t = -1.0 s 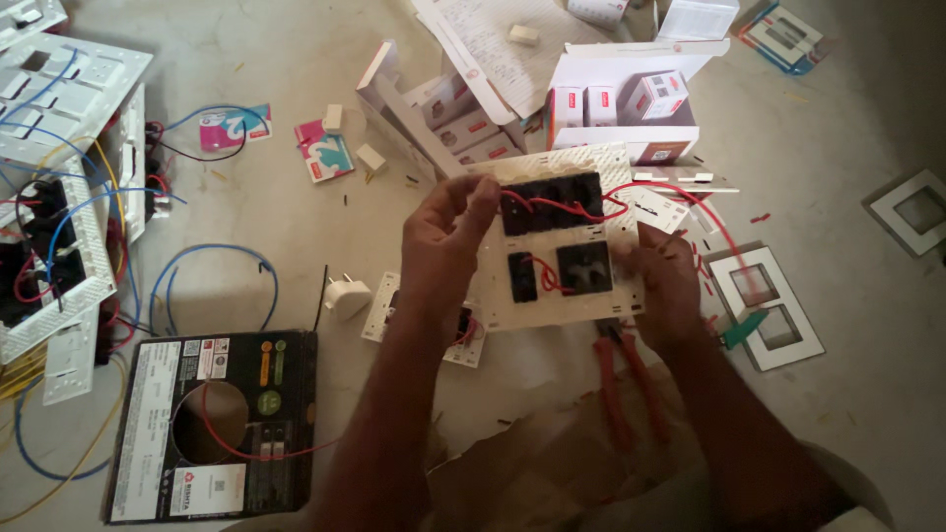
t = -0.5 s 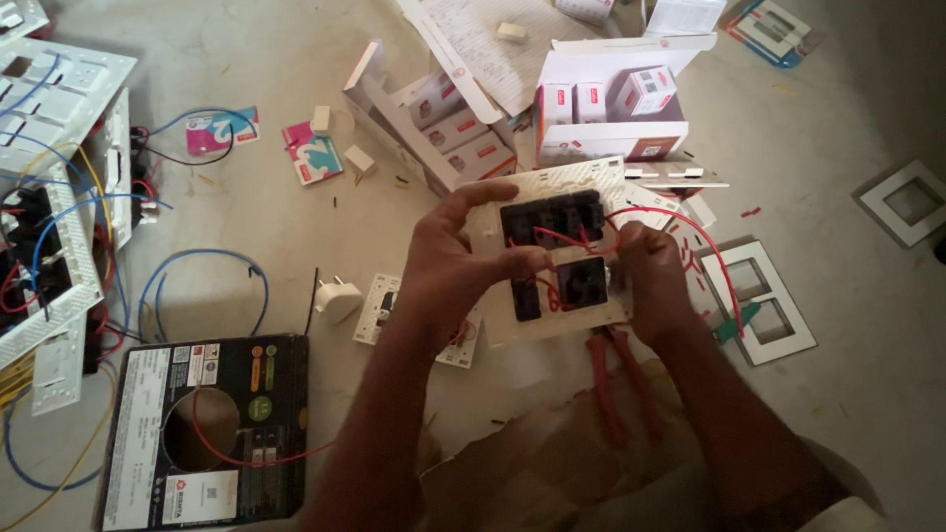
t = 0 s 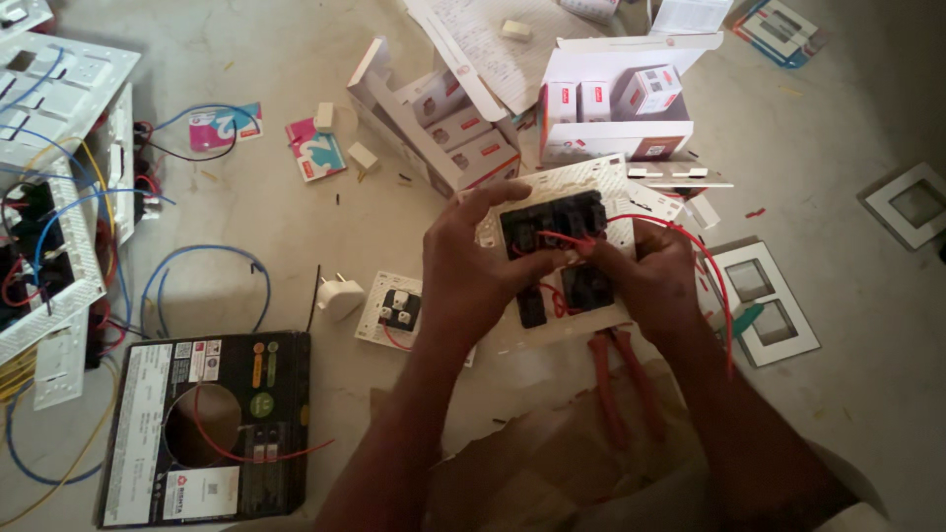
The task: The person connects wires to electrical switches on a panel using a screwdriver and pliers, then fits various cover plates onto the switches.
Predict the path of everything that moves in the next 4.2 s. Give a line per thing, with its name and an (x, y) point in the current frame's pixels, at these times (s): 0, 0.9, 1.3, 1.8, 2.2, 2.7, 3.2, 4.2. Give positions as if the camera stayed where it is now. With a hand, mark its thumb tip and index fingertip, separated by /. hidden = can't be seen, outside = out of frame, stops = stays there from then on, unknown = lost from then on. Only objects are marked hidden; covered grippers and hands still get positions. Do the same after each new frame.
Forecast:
left hand: (563, 258)/(522, 190) (537, 232)/(525, 200) (537, 241)/(522, 185) (556, 268)/(536, 196) (534, 269)/(532, 189) (537, 272)/(520, 190) stops
right hand: (585, 247)/(593, 252) (582, 247)/(578, 250) (582, 266)/(576, 242) (574, 270)/(581, 246) (580, 264)/(573, 244) (575, 264)/(571, 242) (577, 262)/(573, 245) (576, 262)/(580, 248)

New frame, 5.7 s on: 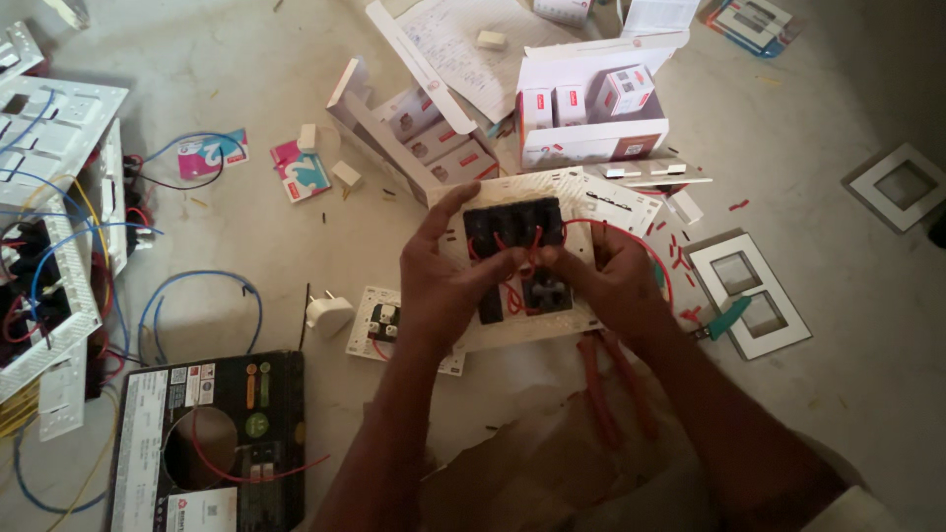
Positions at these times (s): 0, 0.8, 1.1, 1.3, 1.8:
right hand: (550, 259)/(544, 253) (528, 272)/(559, 258) (528, 267)/(557, 268) (536, 271)/(545, 262) (543, 264)/(553, 267)

